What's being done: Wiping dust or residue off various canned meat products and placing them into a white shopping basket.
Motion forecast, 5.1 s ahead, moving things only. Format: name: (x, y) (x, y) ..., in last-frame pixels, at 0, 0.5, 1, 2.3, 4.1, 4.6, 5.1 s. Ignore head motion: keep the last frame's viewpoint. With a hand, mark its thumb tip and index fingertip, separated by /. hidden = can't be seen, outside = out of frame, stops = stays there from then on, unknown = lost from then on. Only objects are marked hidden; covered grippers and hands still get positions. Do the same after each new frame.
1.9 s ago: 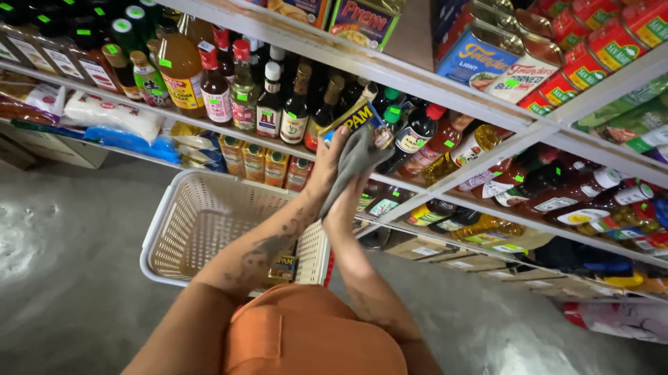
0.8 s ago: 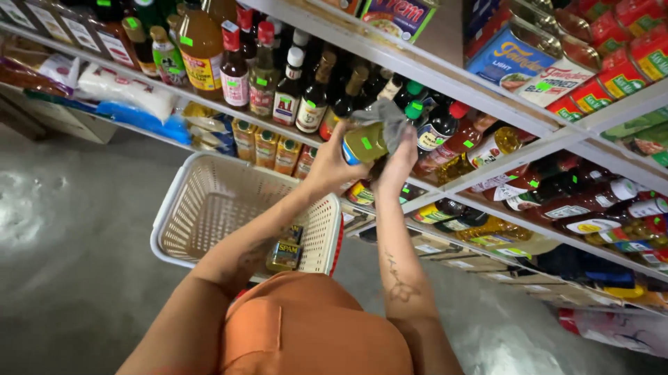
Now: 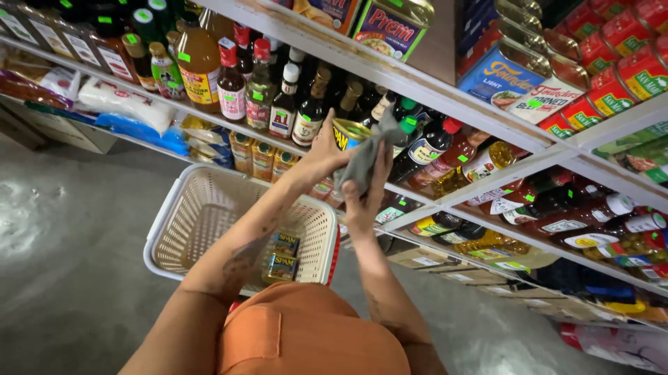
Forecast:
gray cleaning cloth: (365, 159) (363, 166) (370, 123) (481, 76) (337, 220) (306, 237) (290, 245)
blue SPAM Lite can: (351, 140) (341, 136) (370, 169) (461, 43) hidden hidden hidden
blue SPAM Lite can: (280, 268) (280, 268) (280, 268) (280, 268) (280, 268) (280, 268) (272, 220)
left hand: (364, 146)/(334, 110) (345, 140)/(332, 102) (373, 196)/(361, 125) (440, 56)/(448, 1) (339, 183)/(340, 172) (303, 247)/(301, 248) (292, 248)/(294, 241)
right hand: (349, 184)/(384, 145) (374, 166)/(364, 145) (381, 120)/(380, 94) (461, 75)/(503, 47) (344, 198)/(351, 196) (297, 244)/(302, 226) (295, 256)/(289, 228)

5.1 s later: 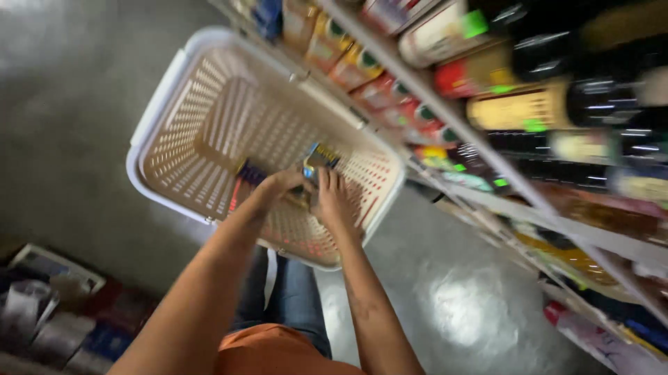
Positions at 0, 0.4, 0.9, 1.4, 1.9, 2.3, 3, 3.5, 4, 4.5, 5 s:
gray cleaning cloth: (315, 185) (424, 150) (575, 138) (634, 146) (609, 224) (617, 156) (640, 240) (533, 242) (539, 223) (593, 199) (651, 160)
blue SPAM Lite can: (310, 170) (423, 195) outside hidden outside hidden hidden hidden outside hidden hidden
left hand: (316, 189)/(320, 179) (370, 171)/(377, 128) (466, 181)/(523, 149) (565, 168)/(543, 98) (562, 117)/(537, 60) (606, 243)/(629, 105) (586, 276)/outside (634, 263)/outside (522, 61)/(576, 93) (618, 145)/(611, 126) (543, 196)/(579, 120)
right hand: (317, 200)/(321, 166) (426, 157)/(447, 131) (544, 174)/(561, 136) (621, 180)/(608, 140) (598, 218)/(631, 173) (608, 180)/(571, 138) (658, 267)/(666, 220) (508, 235)/(650, 208) (507, 229)/(647, 188) (652, 200)/outside (662, 200)/(653, 160)

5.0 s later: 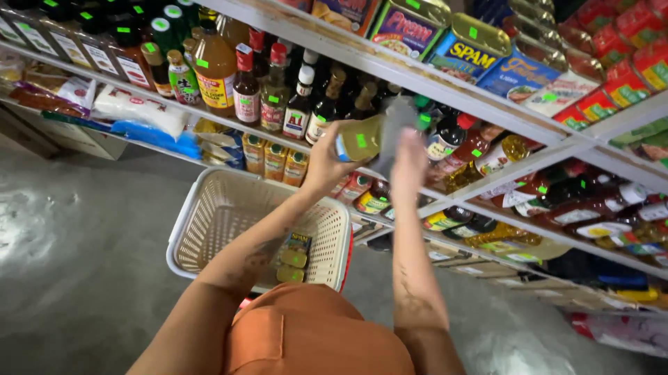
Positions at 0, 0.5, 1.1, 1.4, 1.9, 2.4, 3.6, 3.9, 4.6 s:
gray cleaning cloth: (396, 127) (388, 125) (379, 146) (495, 187) (570, 57) (529, 57) (535, 107) (417, 166) (327, 259)
blue SPAM Lite can: (359, 140) (356, 140) (365, 131) (450, 126) outside outside hidden hidden hidden
blue SPAM Lite can: (299, 243) (299, 243) (299, 243) (299, 243) (299, 243) hidden hidden hidden (330, 229)
left hand: (362, 158)/(350, 124) (374, 155)/(353, 125) (361, 141)/(378, 137) (435, 136)/(425, 93) outside outside (456, 91)/(501, 1) (400, 178)/(415, 141) (311, 248)/(308, 246)
right hand: (406, 138)/(403, 128) (388, 143)/(392, 134) (377, 160)/(382, 157) (488, 133)/(499, 97) outside outside (497, 66)/(514, 28) (408, 173)/(422, 147) (333, 248)/(331, 236)

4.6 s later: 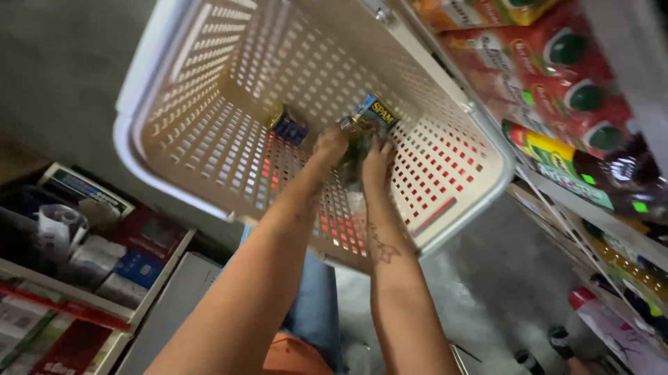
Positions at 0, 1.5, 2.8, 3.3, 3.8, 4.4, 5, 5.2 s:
gray cleaning cloth: (357, 161) (469, 103) hidden outside hidden hidden hidden hidden
blue SPAM Lite can: (374, 116) (403, 129) hidden hidden hidden hidden hidden hidden
left hand: (340, 135)/(337, 129) (415, 145)/(455, 72) unknown
right hand: (370, 151)/(377, 133) (511, 68)/(540, 17) unknown

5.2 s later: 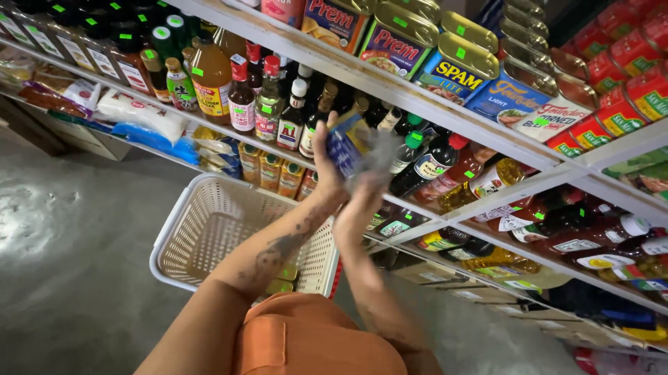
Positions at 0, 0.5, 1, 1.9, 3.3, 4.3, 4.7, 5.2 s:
gray cleaning cloth: (378, 158) (400, 146) (404, 136) (407, 157) (569, 7) (517, 33) (511, 47) (507, 56)
blue SPAM Lite can: (350, 144) (379, 171) (374, 166) (356, 125) outside outside (473, 8) (474, 5)
left hand: (319, 129)/(345, 117) (375, 205)/(377, 140) (373, 168)/(366, 140) (357, 134)/(354, 114) outside (454, 20)/(462, 3) (454, 6)/(451, 10) (447, 34)/(443, 32)
right hand: (377, 172)/(385, 152) (414, 158)/(402, 149) (403, 142)/(414, 132) (411, 162)/(423, 142) outside (482, 28)/(479, 8) (499, 26)/(482, 18) (500, 34)/(481, 26)

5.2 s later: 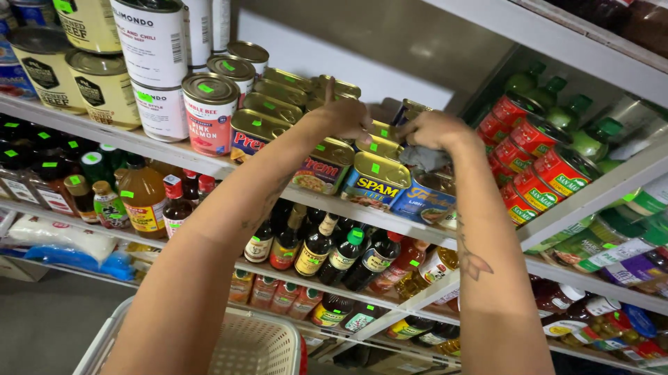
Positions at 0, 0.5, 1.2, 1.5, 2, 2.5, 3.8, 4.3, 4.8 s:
gray cleaning cloth: (423, 158) (422, 168) (485, 184) (401, 226) (267, 359) (229, 371) (276, 252) (278, 261) (324, 250)
dark blue SPAM can: hidden hidden outside outside outside (213, 371) (194, 310) (174, 321) (198, 362)
left hand: (368, 144)/(365, 141) (365, 143)/(368, 133) (370, 174)/(374, 167) (368, 220)/(384, 195) (235, 338)/(230, 333) (214, 360)/(212, 371) (267, 308)/(252, 268) (263, 258)/(264, 247) (263, 261)/(267, 245)
right hand: (412, 142)/(397, 135) (408, 155)/(392, 148) (408, 181)/(405, 175) (393, 210)/(397, 198) (265, 333)/(266, 333) (233, 364)/(245, 356) (280, 267)/(283, 250) (298, 288)/(322, 259) (303, 276)/(317, 244)

